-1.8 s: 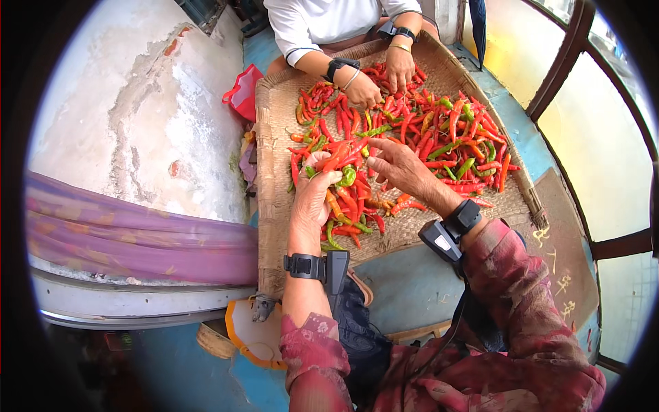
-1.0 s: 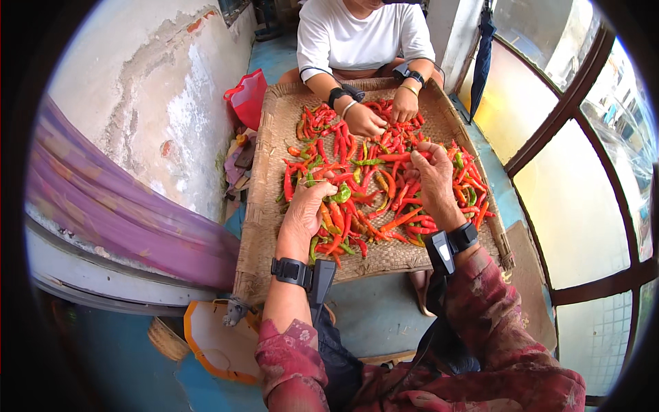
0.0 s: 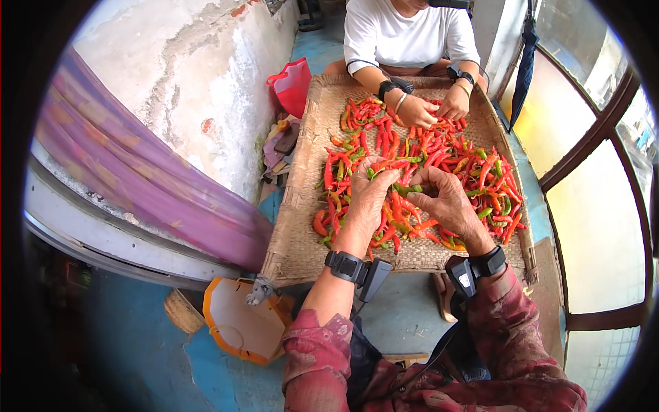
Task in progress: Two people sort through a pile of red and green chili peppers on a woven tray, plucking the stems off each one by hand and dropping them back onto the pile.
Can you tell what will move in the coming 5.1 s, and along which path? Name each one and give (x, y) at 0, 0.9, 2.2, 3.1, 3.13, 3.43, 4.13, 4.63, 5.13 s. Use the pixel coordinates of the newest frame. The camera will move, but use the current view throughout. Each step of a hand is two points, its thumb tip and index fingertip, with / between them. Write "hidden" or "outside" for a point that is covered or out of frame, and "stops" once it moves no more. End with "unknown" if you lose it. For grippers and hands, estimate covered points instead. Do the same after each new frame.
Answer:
bunch of red and orange chilies: (385, 168) (376, 182) (387, 195) (385, 192) (384, 192) (371, 185) (373, 173) (418, 193) hidden
stubby green pepper: (408, 190) (426, 163) (437, 161) (437, 161) (437, 161) (437, 161) hidden hidden hidden
red chili pepper: hidden hidden hidden (432, 188) (432, 192) (446, 160) hidden hidden hidden
left hand: (396, 170)/(389, 158) (384, 167)/(379, 163) (388, 164)/(392, 171) (386, 163)/(387, 171) (384, 162)/(385, 170) (367, 159)/(372, 166) (385, 171)/(375, 158) (421, 201)/(422, 170) (402, 233)/(416, 195)
right hand: (411, 196)/(417, 190) (429, 173)/(438, 154) (462, 156)/(460, 156) (451, 195)/(452, 198) (452, 196)/(452, 199) (456, 178)/(455, 179) (423, 224)/(424, 223) (418, 193)/(421, 191) (440, 206)/(443, 201)

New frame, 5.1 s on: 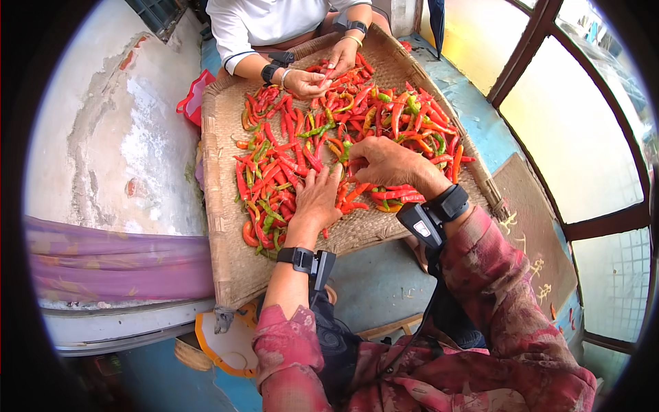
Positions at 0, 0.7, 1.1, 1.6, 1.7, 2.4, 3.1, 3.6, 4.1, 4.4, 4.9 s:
bunch of red and orange chilies: hidden (304, 167) (281, 175) (256, 181) (248, 181) (279, 181) (284, 177) (292, 179) (289, 178) (287, 179) (292, 183)
red chili pepper: hidden hidden (314, 166) (314, 184) (322, 170) hidden hidden hidden hidden hidden hidden
green chili pepper: hidden hidden (302, 164) (270, 168) (263, 166) (325, 168) (349, 122) (349, 122) (349, 122) hidden hidden
orange-red chili pepper: hidden hidden hidden hidden hidden hidden (291, 171) (292, 169) (292, 168) (329, 105) hidden
left hand: (336, 211)/(337, 166) (320, 190)/(320, 179) (295, 175)/(292, 171) (266, 175)/(262, 167) (256, 176)/(253, 167) (286, 181)/(285, 170) (299, 172)/(297, 165) (286, 160)/(288, 162) (297, 169)/(296, 161) (290, 165)/(290, 165) (297, 166)/(297, 168)
right hand: (355, 173)/(358, 166) (358, 138)/(360, 124) (332, 165)/(325, 147) (334, 185)/(333, 179) (343, 171)/(343, 166) (334, 175)/(338, 167) (311, 181)/(323, 175) (321, 153)/(328, 137) (316, 167)/(324, 166) (346, 104)/(349, 109) (310, 185)/(311, 174)

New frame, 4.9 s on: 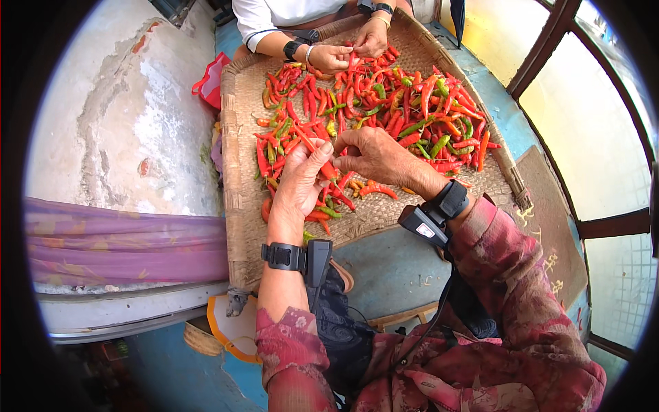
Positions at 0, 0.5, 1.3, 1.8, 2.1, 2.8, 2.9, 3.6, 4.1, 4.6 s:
bunch of red and orange chilies: (320, 160) (313, 156) (320, 157) (326, 140) hidden hidden hidden hidden hidden hidden
curved orange-red chili pepper: hidden (319, 157) (343, 92) hidden hidden hidden hidden hidden hidden hidden
bunch of red chilies: hidden hidden hidden hidden hidden hidden hidden (309, 166) (320, 167) (336, 167)
long red chili pepper: hidden hidden hidden hidden hidden hidden hidden (336, 171) (340, 162) (353, 165)
left hand: (326, 142)/(325, 145) (298, 136)/(307, 140) (313, 146)/(317, 133) (328, 141)/(325, 130) (343, 171)/(326, 142) (345, 178)/(353, 158) (343, 177)/(349, 158) (318, 169)/(322, 153) (320, 153)/(322, 136) (331, 137)/(339, 132)
right hand: (338, 162)/(339, 152) (375, 111)/(376, 110) (367, 113)/(374, 104) (350, 150)/(352, 145) (379, 101)/(382, 91) (375, 127)/(372, 114) (372, 130)/(368, 117) (354, 136)/(351, 125) (373, 100)/(383, 90) (356, 143)/(351, 128)

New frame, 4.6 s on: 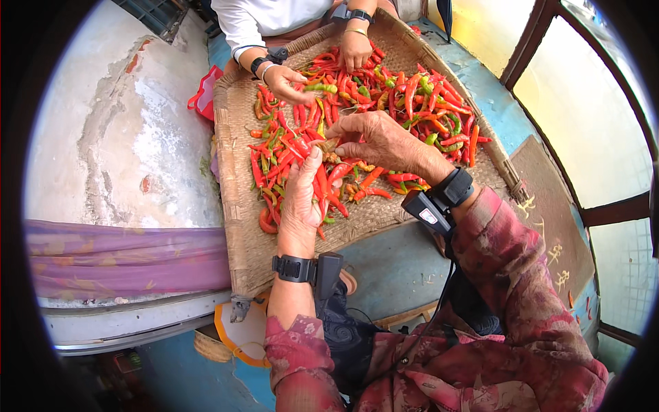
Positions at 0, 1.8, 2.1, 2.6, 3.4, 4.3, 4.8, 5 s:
bunch of red chilies: (322, 175) (309, 171) (312, 169) (305, 167) (307, 170) (315, 169) (311, 167) (308, 167)
long red chili pepper: (339, 172) (343, 146) (346, 147) (339, 147) (330, 153) (332, 159) (382, 80) hidden
left hand: (314, 146)/(324, 140) (317, 160)/(312, 146) (322, 158)/(317, 143) (312, 155)/(304, 144) (308, 155)/(309, 145) (313, 152)/(321, 145) (297, 146)/(313, 137) (292, 145)/(310, 137)
right hand: (340, 150)/(335, 135) (376, 77)/(372, 77) (362, 91)/(362, 78) (364, 77)/(333, 112) (338, 132)/(335, 124) (338, 150)/(337, 148) (381, 82)/(389, 69) (355, 151)/(344, 133)

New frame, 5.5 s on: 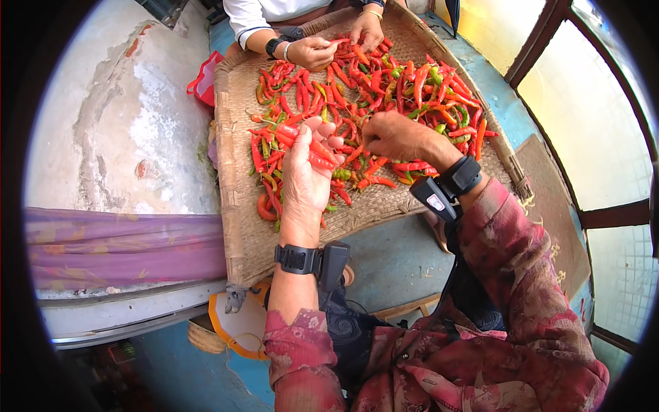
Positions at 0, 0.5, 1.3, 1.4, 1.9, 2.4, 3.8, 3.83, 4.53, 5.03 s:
bunch of red chilies: (312, 148) (333, 152) (335, 162) (340, 158) (347, 146) (357, 138) hidden hidden hidden hidden
orange chili pepper: hidden hidden hidden hidden hidden hidden (315, 134) (311, 135) (282, 155) (285, 152)
green chili pepper: hidden hidden hidden hidden hidden hidden (347, 127) (345, 127) (357, 74) hidden
red chili pepper: hidden hidden hidden hidden hidden hidden (352, 140) (350, 140) (326, 153) (333, 140)
left hand: (301, 128)/(315, 119) (331, 131)/(347, 133) (323, 131)/(335, 131) (324, 126)/(338, 127) (333, 119)/(342, 116) (343, 115)/(356, 111) (340, 133)/(333, 121) (338, 131)/(330, 119) (309, 141)/(301, 127) (305, 136)/(297, 125)
right hand: (370, 144)/(373, 142) (341, 117)/(347, 132) (365, 87)/(366, 87) (344, 125)/(347, 114) (352, 127)/(351, 123) (354, 143)/(363, 136) (371, 117)/(371, 111) (369, 119)/(368, 111) (376, 76)/(382, 78) (337, 148)/(345, 141)

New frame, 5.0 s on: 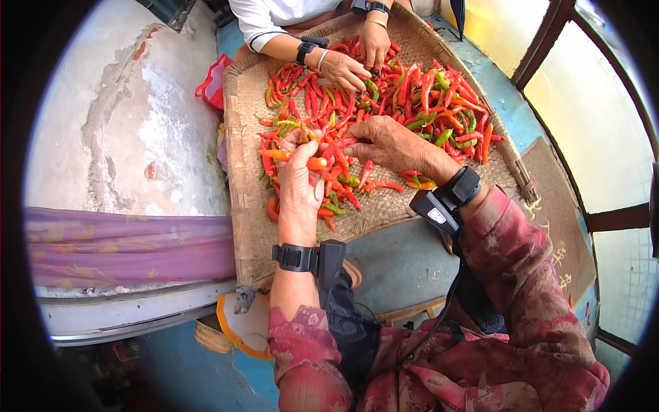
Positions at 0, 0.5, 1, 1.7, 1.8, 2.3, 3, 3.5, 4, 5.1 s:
orange chili pepper: (291, 158) (299, 160) (307, 161) (306, 160) (304, 159) (326, 168) hidden hidden hidden hidden
slender yellow-green chili pepper: (305, 130) (321, 128) (338, 131) (354, 112) (367, 96) hidden hidden hidden hidden hidden
red chili pepper: hidden hidden hidden hidden hidden hidden (321, 168) (338, 126) hidden hidden
left hand: (311, 141)/(303, 130) (312, 143)/(310, 135) (328, 146)/(328, 136) (326, 146)/(322, 135) (322, 146)/(320, 136) (345, 147)/(347, 145) (309, 130)/(325, 114) (310, 126)/(331, 117) (293, 127)/(305, 119) (339, 164)/(326, 130)
right hand: (343, 153)/(350, 146) (363, 106)/(373, 105) (374, 83)/(369, 91) (360, 95)/(360, 108) (379, 75)/(377, 87) (326, 143)/(335, 136) (385, 63)/(386, 70) (350, 96)/(353, 114) (330, 143)/(342, 147) (377, 103)/(374, 95)

